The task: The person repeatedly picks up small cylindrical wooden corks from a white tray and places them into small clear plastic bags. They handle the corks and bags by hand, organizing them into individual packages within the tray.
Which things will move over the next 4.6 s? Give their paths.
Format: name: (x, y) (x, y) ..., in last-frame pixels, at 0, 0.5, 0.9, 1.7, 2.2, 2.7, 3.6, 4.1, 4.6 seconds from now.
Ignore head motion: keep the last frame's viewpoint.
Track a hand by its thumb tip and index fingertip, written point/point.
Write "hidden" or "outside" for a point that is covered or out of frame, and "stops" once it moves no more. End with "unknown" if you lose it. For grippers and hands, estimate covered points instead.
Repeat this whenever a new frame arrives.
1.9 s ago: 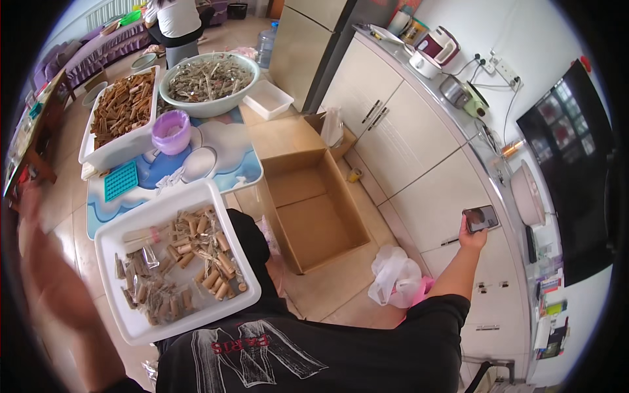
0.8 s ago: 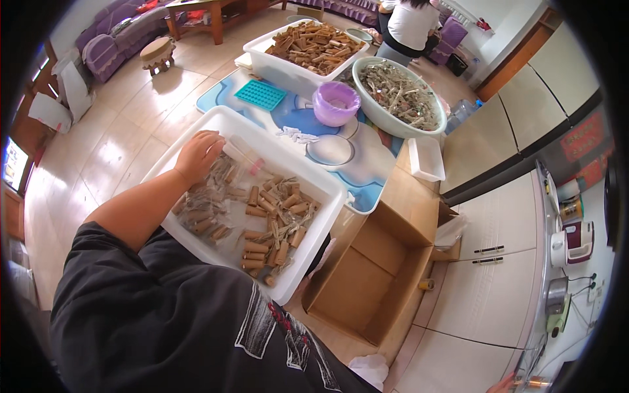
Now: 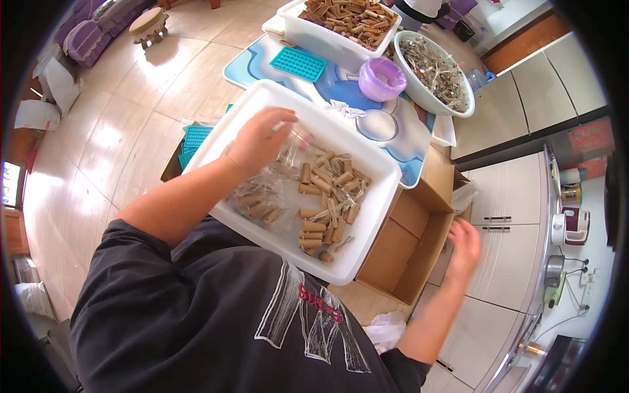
wooden cork with twine loop: hidden hidden hidden (320, 165) (317, 169) (308, 161) (323, 185) (317, 181) (314, 179)
left hand: (291, 125)/(296, 119) (277, 116)/(285, 112) (275, 169)/(278, 170) (315, 157)/(322, 157) (309, 151)/(316, 157) (303, 154)/(310, 157) (320, 186)/(332, 182) (321, 172)/(319, 175) (315, 163)/(315, 166)
right hand: (463, 231)/(465, 225) (335, 171)/(330, 167) (304, 182)/(313, 179) (333, 169)/(341, 158) (331, 183)/(334, 177) (367, 177)/(362, 175) (357, 173)/(361, 175) (338, 178)/(346, 177) (332, 184)/(339, 172)

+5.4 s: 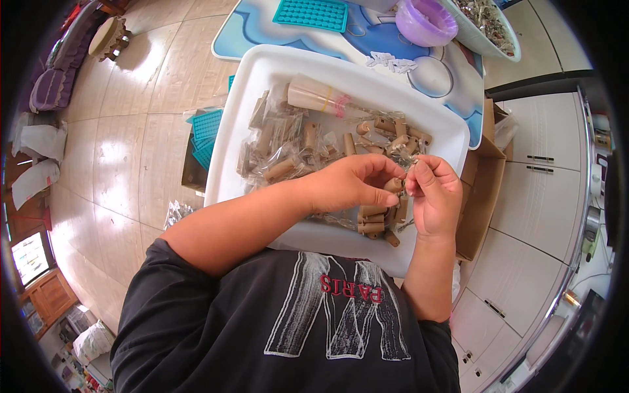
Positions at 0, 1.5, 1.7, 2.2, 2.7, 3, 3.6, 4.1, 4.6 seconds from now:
wooden cork with twine loop: (393, 186) (417, 160) (421, 160) (408, 152) (386, 165) (379, 167) (371, 168) (364, 167) (357, 165)
small clear plastic bag: hidden hidden (219, 98) (351, 148) (352, 158) (351, 167) (362, 170) stops
left hand: (394, 195)/(402, 177) (302, 86)/(289, 86) (289, 80)/(280, 81) (347, 142)/(334, 146) (359, 167)/(360, 156) (363, 172)/(365, 166) (369, 174)/(371, 171) (369, 173)/(371, 161) (370, 154)/(376, 145)
right hand: (421, 164)/(417, 158) (423, 173)/(424, 155) (425, 170)/(426, 153) (409, 170)/(419, 154) (394, 179)/(398, 163) (394, 181)/(392, 163) (382, 175)/(390, 167) (382, 174)/(388, 169) (376, 176)/(381, 154)

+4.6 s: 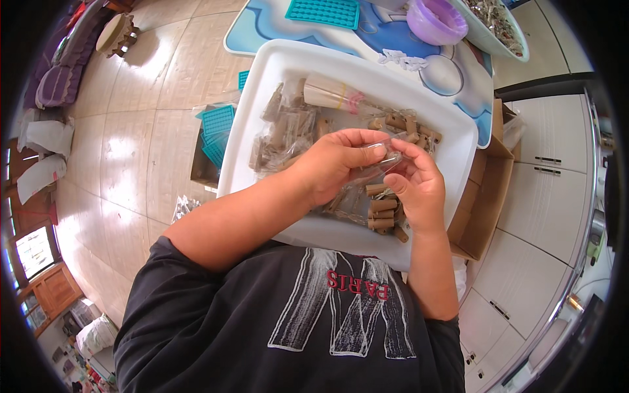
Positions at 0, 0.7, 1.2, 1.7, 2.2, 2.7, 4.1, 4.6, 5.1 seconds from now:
wooden cork with twine loop: (369, 160) (371, 163) (373, 172) (374, 174) (375, 171) (373, 174) hidden hidden hidden
wooden cork with twine loop: hidden hidden hidden hidden hidden hidden (390, 143) (378, 112) (395, 165)
left hand: (382, 150)/(388, 141) (377, 139)/(381, 135) (383, 152)/(387, 149) (382, 151)/(386, 148) (378, 145)/(381, 145) (372, 154)/(373, 155) (379, 140)/(375, 128) (368, 109)/(365, 103) (390, 133)/(386, 136)
right hand: (387, 171)/(393, 150) (399, 151)/(401, 128) (393, 152)/(397, 142) (454, 143)/(448, 140) (404, 155)/(401, 152) (401, 153)/(395, 151) (407, 152)/(405, 141) (412, 157)/(406, 154) (420, 158)/(414, 157)

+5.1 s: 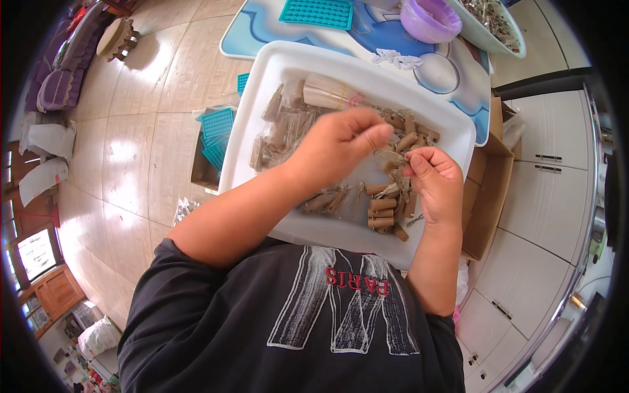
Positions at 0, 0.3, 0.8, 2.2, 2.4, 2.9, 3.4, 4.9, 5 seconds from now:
wooden cork with twine loop: (390, 163) (391, 164) (384, 155) (411, 144) (405, 143) (427, 135) (403, 141) (378, 157) (377, 155)
small clear plastic bag: hidden hidden hidden hidden hidden (344, 112) (373, 136) (371, 162) (372, 160)
left hand: (383, 131)/(380, 134) (392, 154)/(389, 158) (392, 138)/(398, 127) (326, 85)/(302, 78) (323, 88)/(305, 84) (337, 107)/(330, 110) (369, 138)/(368, 137) (374, 170)/(372, 158) (377, 167)/(374, 157)
right hand: (414, 156)/(410, 154) (412, 156)/(410, 155) (408, 163)/(410, 153) (416, 155)/(422, 139) (411, 155)/(418, 137) (429, 150)/(441, 134) (409, 154)/(420, 138) (388, 163)/(393, 150) (402, 160)/(406, 150)

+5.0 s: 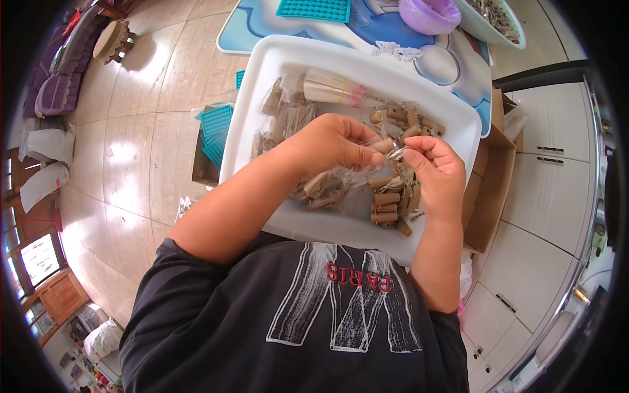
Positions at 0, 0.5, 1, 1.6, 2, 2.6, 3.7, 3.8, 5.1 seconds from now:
wooden cork with twine loop: (380, 147) (365, 149) (367, 155) (374, 155) (377, 170) (369, 150) (370, 159) (366, 157) hidden
small clear plastic bag: (375, 153) (369, 152) (373, 155) (380, 158) (379, 172) (376, 150) (375, 156) (372, 155) hidden
left hand: (380, 160)/(377, 150) (376, 149)/(378, 137) (383, 137)/(385, 134) (382, 137)/(389, 135) (388, 152)/(396, 147) (373, 128)/(380, 127) (368, 134)/(375, 126) (362, 127)/(369, 115) (389, 132)/(392, 99)
right hand: (405, 152)/(409, 142) (390, 155)/(394, 147) (399, 152)/(399, 147) (434, 135)/(436, 133) (394, 141)/(398, 138) (447, 131)/(437, 133) (396, 143)/(393, 144) (401, 142)/(397, 143) (431, 130)/(419, 131)

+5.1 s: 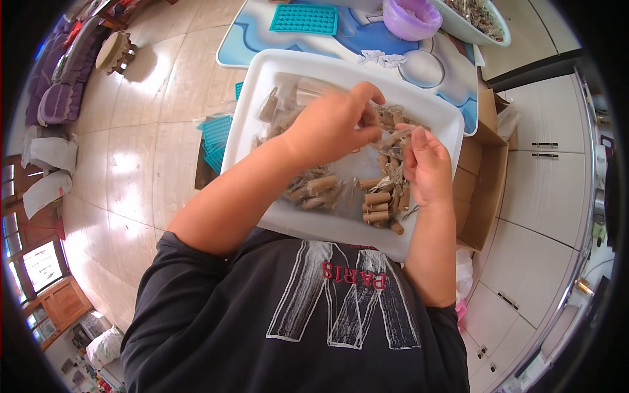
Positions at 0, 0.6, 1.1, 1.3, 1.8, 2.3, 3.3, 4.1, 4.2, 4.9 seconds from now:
wooden cork with twine loop: (395, 140) (369, 140) (369, 144) (368, 142) (374, 136) (377, 139) (404, 134) (374, 155) (374, 153) (361, 147)
left hand: (373, 135)/(374, 104) (370, 120)/(370, 131) (366, 128)/(369, 141) (363, 126)/(366, 140) (362, 123)/(359, 132) (309, 94)/(284, 89) (356, 131)/(352, 134) (371, 167)/(368, 156) (373, 164)/(369, 155) (373, 147)/(371, 143)
right hand: (413, 130)/(402, 132) (382, 145)/(385, 132) (383, 138)/(381, 132) (383, 135)/(378, 134) (389, 132)/(385, 130) (395, 137)/(390, 135) (420, 138)/(420, 134) (384, 147)/(384, 149) (388, 143)/(389, 145) (379, 155)/(382, 143)

